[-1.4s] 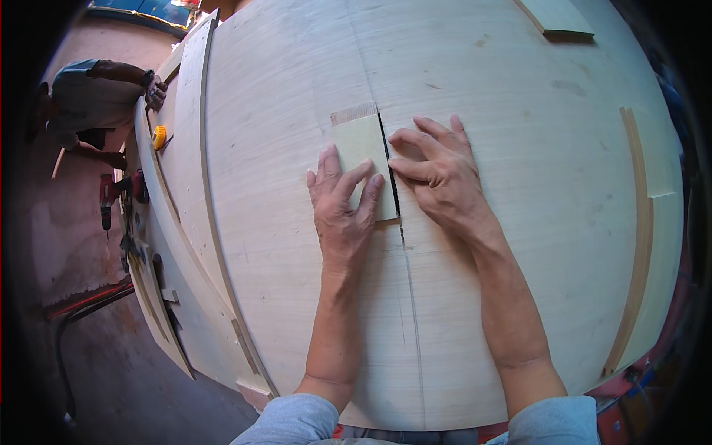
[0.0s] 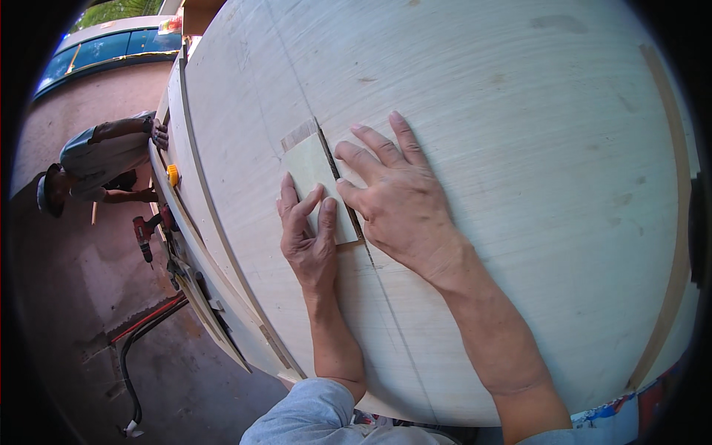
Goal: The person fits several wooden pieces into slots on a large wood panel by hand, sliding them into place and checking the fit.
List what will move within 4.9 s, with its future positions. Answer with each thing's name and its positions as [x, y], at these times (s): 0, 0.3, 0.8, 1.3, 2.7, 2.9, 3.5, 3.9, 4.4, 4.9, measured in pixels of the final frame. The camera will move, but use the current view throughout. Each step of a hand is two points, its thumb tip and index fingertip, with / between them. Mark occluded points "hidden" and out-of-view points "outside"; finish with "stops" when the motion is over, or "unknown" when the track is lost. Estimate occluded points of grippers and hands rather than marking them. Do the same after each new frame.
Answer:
small beveled plywood piece: [319, 185] [321, 183] [323, 182] [323, 182] [320, 188] [318, 183] [311, 184] [301, 185] [316, 178] [321, 186]
right hand: [365, 195]/[348, 187] [372, 195]/[350, 188] [375, 190]/[355, 186] [376, 185]/[352, 185] [533, 76]/[493, 47] [577, 77]/[541, 44] [602, 93]/[575, 57] [600, 88]/[567, 52] [563, 57]/[517, 41] [396, 116]/[379, 101]

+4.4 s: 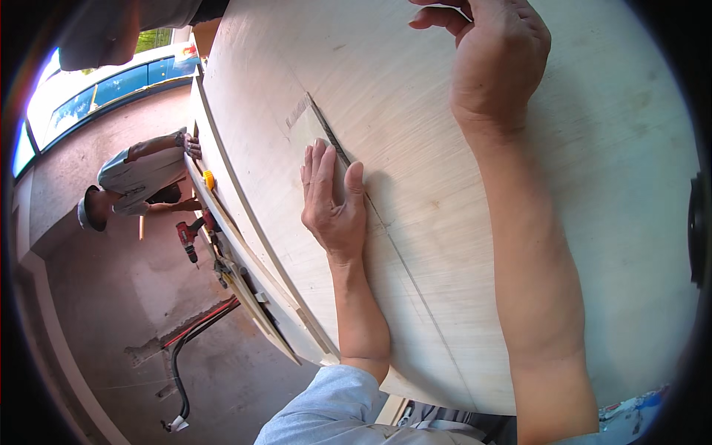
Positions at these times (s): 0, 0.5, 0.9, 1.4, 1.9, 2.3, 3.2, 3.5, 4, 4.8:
small beveled plywood piece: [319, 146] [327, 153] [332, 148] [332, 147] [331, 148] [329, 153] [318, 161] [317, 160] [334, 161] [339, 152]
left hand: [360, 165]/[336, 147] [335, 167]/[324, 154] [348, 161]/[335, 147] [350, 160]/[335, 146] [349, 161]/[334, 148] [341, 161]/[320, 148] [331, 163]/[313, 158] [327, 164]/[314, 159] [334, 162]/[318, 153] [340, 161]/[318, 149]
right hand: outside [362, 64]/[345, 57] [375, 118]/[346, 128] [381, 118]/[352, 136] [375, 121]/[353, 141] [373, 74]/[357, 66] [388, 69]/[374, 54] [383, 80]/[371, 72] [381, 81]/[371, 71] [365, 86]/[355, 81]

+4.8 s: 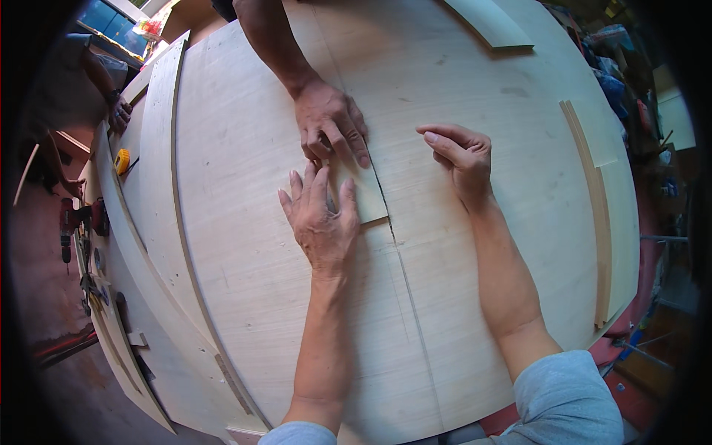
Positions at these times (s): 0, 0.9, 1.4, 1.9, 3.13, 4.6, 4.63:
small beveled plywood piece: [352, 177] [348, 173] [348, 175] [346, 175] [347, 174] [238, 68] [238, 68]
left hand: [350, 184]/[328, 167] [385, 195]/[344, 169] [385, 195]/[349, 168] [385, 193]/[351, 164] [373, 188]/[341, 166] [302, 185]/[286, 184] [302, 183]/[283, 183]
right hand: [430, 136]/[421, 129] [423, 136]/[415, 132] [396, 164]/[385, 156] [389, 173]/[374, 163] [419, 140]/[410, 133] [547, 324]/[554, 313] [551, 331]/[558, 319]

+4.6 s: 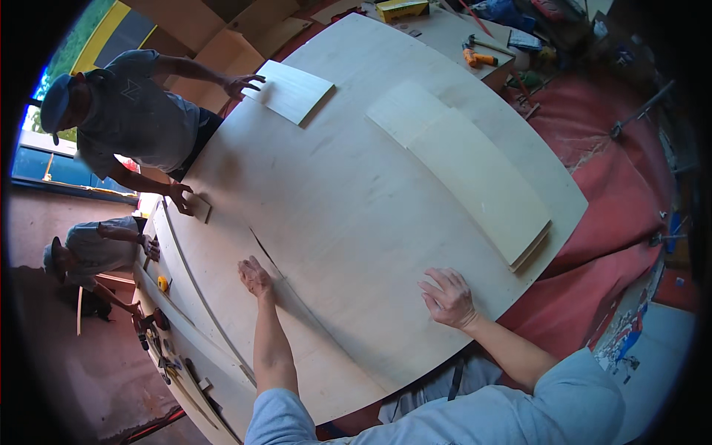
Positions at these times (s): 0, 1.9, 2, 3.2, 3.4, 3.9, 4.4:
small beveled plywood piece: [198, 208] [198, 208] [198, 208] [198, 208] [200, 202] [192, 253] [222, 344]
left hand: [250, 258]/[246, 260] [379, 390]/[348, 382] [379, 390]/[348, 382] [216, 227]/[214, 237] [208, 196]/[198, 213] [198, 250]/[207, 250] [227, 339]/[238, 327]
right hand: [431, 294]/[427, 283] [416, 319]/[421, 310] [406, 317]/[409, 311] [346, 294]/[337, 277] [345, 303]/[337, 286] [343, 299]/[333, 282] [339, 285]/[329, 271]

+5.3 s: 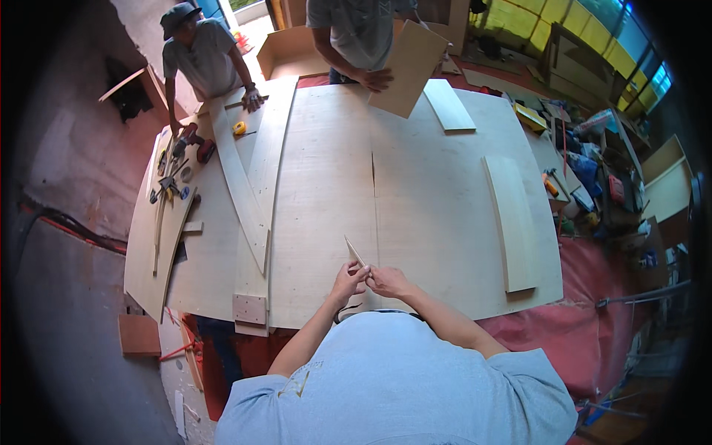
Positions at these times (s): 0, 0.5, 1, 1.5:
small beveled plywood piece: [356, 257] [371, 238] [366, 179] [366, 164]
left hand: [369, 267]/[359, 264] [365, 248]/[364, 246] [361, 195]/[358, 196] [361, 180]/[357, 179]
right hand: [367, 279]/[372, 275] [388, 273]/[394, 256] [429, 248]/[444, 237] [426, 249]/[441, 236]

